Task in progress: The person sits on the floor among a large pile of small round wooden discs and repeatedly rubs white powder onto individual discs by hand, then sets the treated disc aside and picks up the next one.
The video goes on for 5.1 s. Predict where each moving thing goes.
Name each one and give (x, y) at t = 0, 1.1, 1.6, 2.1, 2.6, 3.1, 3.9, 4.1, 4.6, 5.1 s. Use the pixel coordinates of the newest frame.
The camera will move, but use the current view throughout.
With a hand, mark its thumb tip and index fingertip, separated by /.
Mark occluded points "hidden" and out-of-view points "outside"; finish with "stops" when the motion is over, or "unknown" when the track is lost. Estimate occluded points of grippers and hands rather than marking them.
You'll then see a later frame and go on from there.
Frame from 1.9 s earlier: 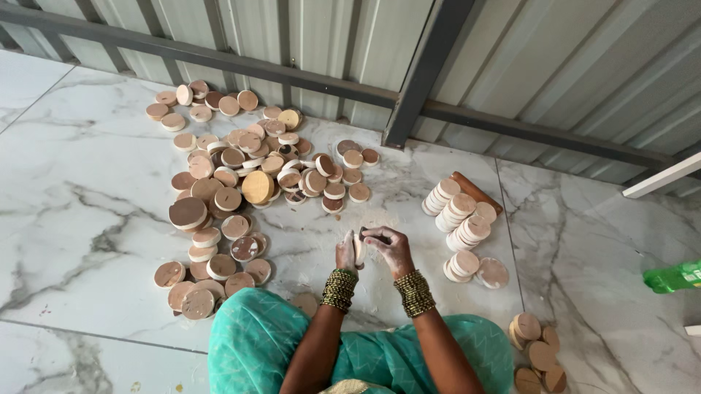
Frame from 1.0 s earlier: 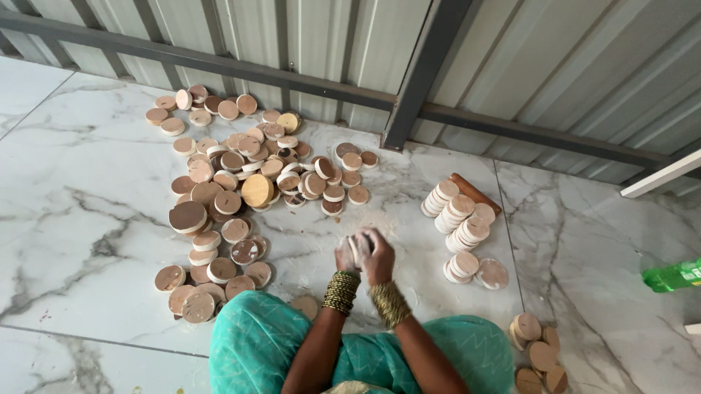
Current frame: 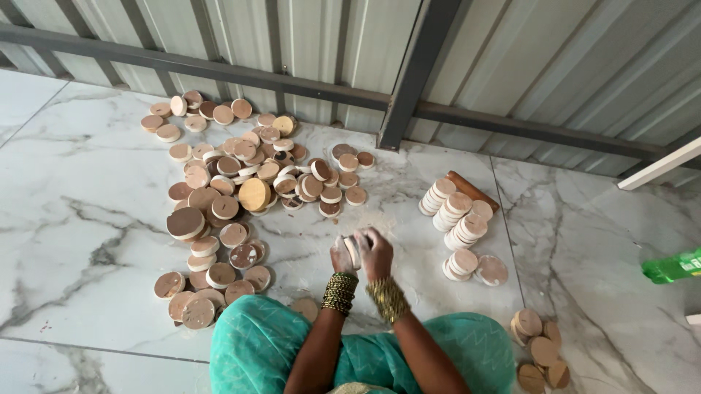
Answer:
small dark flat scraper: (365, 242) (355, 256) (370, 248) (359, 259) (359, 245) (366, 245) (368, 257) (366, 242) stops
right hand: (359, 233)/(360, 232) (356, 246)/(356, 242) (368, 235)/(361, 238) (343, 264)/(357, 250) (364, 236)/(366, 232) (360, 238)/(364, 236) (367, 246)/(368, 242) (363, 235)/(370, 234) stops

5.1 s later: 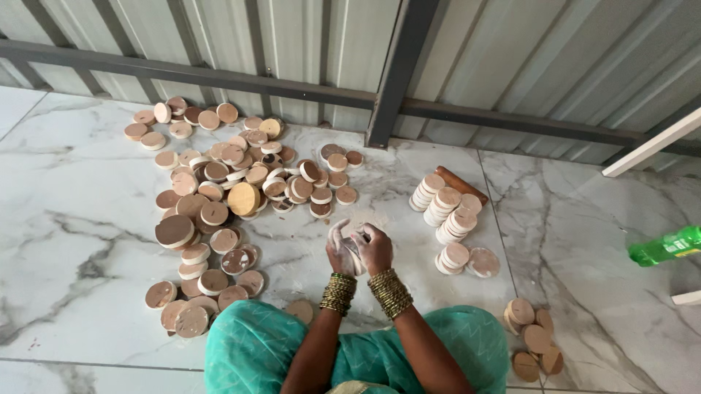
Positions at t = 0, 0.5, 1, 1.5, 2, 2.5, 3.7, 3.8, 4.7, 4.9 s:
light tan wooden disc with white rim: (354, 259) (346, 251) (336, 250) (341, 252) (337, 253) (339, 251) (339, 254) (349, 259) stops
small dark flat scraper: (358, 240) (358, 254) (357, 249) (354, 256) (352, 256) (352, 255) (355, 260) (359, 254) (365, 254) (355, 259)
left hand: (336, 229)/(346, 221) (323, 229)/(323, 218) (317, 226)/(333, 234) (326, 229)/(342, 242) (322, 227)/(341, 238) (325, 226)/(343, 234) (318, 224)/(337, 225) (333, 225)/(349, 226) (327, 227)/(337, 223) (318, 232)/(328, 229)
right hand: (354, 232)/(359, 231) (350, 253)/(356, 246) (355, 251)/(361, 236) (346, 251)/(352, 245) (347, 249)/(352, 246) (347, 248)/(352, 244) (348, 251)/(353, 248) (353, 246)/(358, 244) (360, 246)/(358, 243) (341, 264)/(354, 257)

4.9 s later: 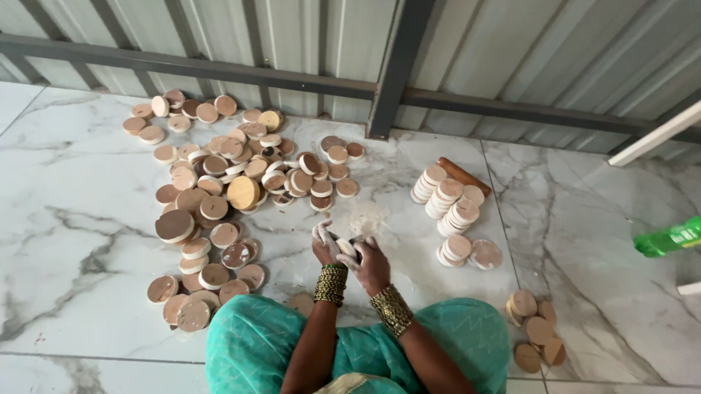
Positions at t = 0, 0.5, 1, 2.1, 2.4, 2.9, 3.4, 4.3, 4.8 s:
light tan wooden disc with white rim: (346, 248) (336, 246) (342, 247) (411, 245) (423, 238) (468, 242) (472, 247) (464, 247) (464, 247)
small dark flat scraper: (357, 252) (354, 246) (367, 235) (413, 252) (427, 249) (470, 253) (477, 259) hidden hidden
left hand: (320, 224)/(330, 221) (311, 222)/(330, 230) (320, 220)/(327, 217) outside/(310, 393) outside/(312, 372) outside/(297, 371) outside (157, 344)/(157, 330) (249, 244)/(249, 236)
right hand: (343, 257)/(356, 250) (354, 251)/(352, 239) (362, 228)/(362, 226) (400, 244)/(407, 251) (413, 241)/(421, 247) (461, 238)/(469, 248) (469, 243)/(480, 252) (472, 243)/(489, 252) (450, 246)/(475, 238)

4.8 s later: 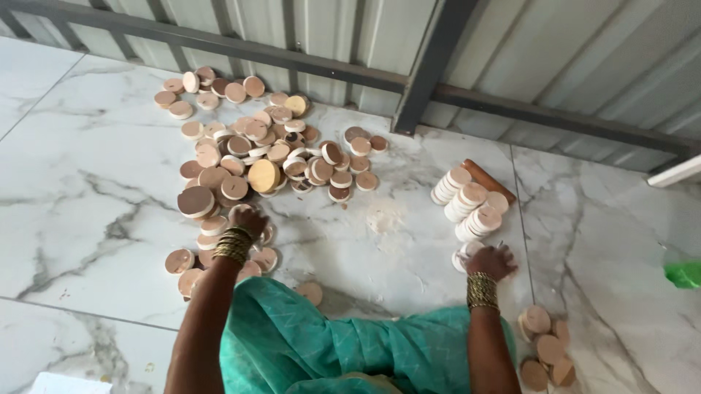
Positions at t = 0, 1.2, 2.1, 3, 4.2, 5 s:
brown wooden disc with white patches: (252, 229) (352, 234) (372, 245) (371, 246) (363, 240) (374, 243)
small dark flat scraper: hidden (421, 237) (385, 230) (387, 238) (382, 238) (383, 228)
left hand: (265, 228)/(265, 220) (348, 214)/(356, 217) (366, 218)/(374, 232) (365, 217)/(374, 229) (352, 213)/(363, 227) (365, 214)/(371, 229)
right hand: (466, 252)/(494, 247) (416, 242)/(426, 224) (374, 223)/(377, 222) (379, 229)/(383, 228) (374, 231)/(380, 230) (376, 221)/(380, 222)

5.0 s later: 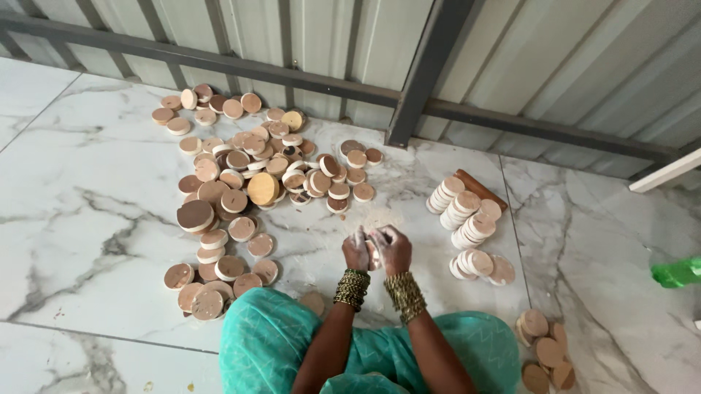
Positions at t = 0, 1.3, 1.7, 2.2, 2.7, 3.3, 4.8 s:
brown wooden disc with white patches: (371, 253) (372, 250) (370, 254) (370, 256) (373, 254) (366, 258) (372, 268)
small dark flat scraper: (380, 238) (387, 244) (379, 235) (379, 238) (394, 253) (382, 260) (385, 246)
left hand: (361, 224)/(368, 240) (364, 223)/(374, 245) (364, 227)/(376, 239) (365, 231)/(374, 248) (371, 240)/(375, 240) (350, 237)/(372, 239) (366, 238)/(380, 256)
right hand: (372, 231)/(376, 233) (379, 233)/(381, 232) (373, 227)/(377, 231) (373, 231)/(376, 234) (388, 243)/(387, 242) (382, 249)/(380, 244) (374, 239)/(374, 241)

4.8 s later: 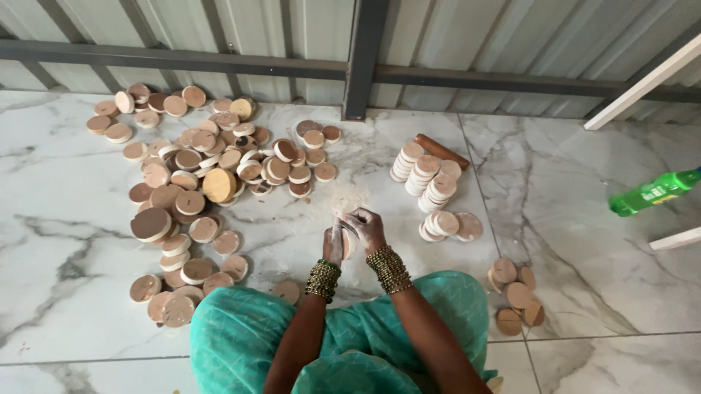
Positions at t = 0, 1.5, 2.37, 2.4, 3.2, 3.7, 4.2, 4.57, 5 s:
brown wooden disc with white patches: (347, 242) (328, 244) (339, 238) (339, 239) (339, 241) (448, 225) (447, 224) (445, 221) (444, 219)
small dark flat scraper: (356, 219) (343, 239) (352, 237) (352, 238) (343, 257) (329, 245) (329, 246) (332, 246) (335, 244)
left hand: (336, 215)/(354, 229) (298, 213)/(321, 221) (300, 215)/(310, 210) (296, 214)/(305, 208) (319, 220)/(342, 226) (322, 226)/(322, 225) (325, 228)/(323, 225) stops
right hand: (344, 214)/(345, 216) (334, 234)/(335, 230) (338, 241)/(346, 227) (339, 241)/(346, 226) (340, 237)/(349, 234) (449, 210)/(456, 214) (428, 224)/(457, 228) (420, 229)/(464, 210) (423, 223)/(457, 207)

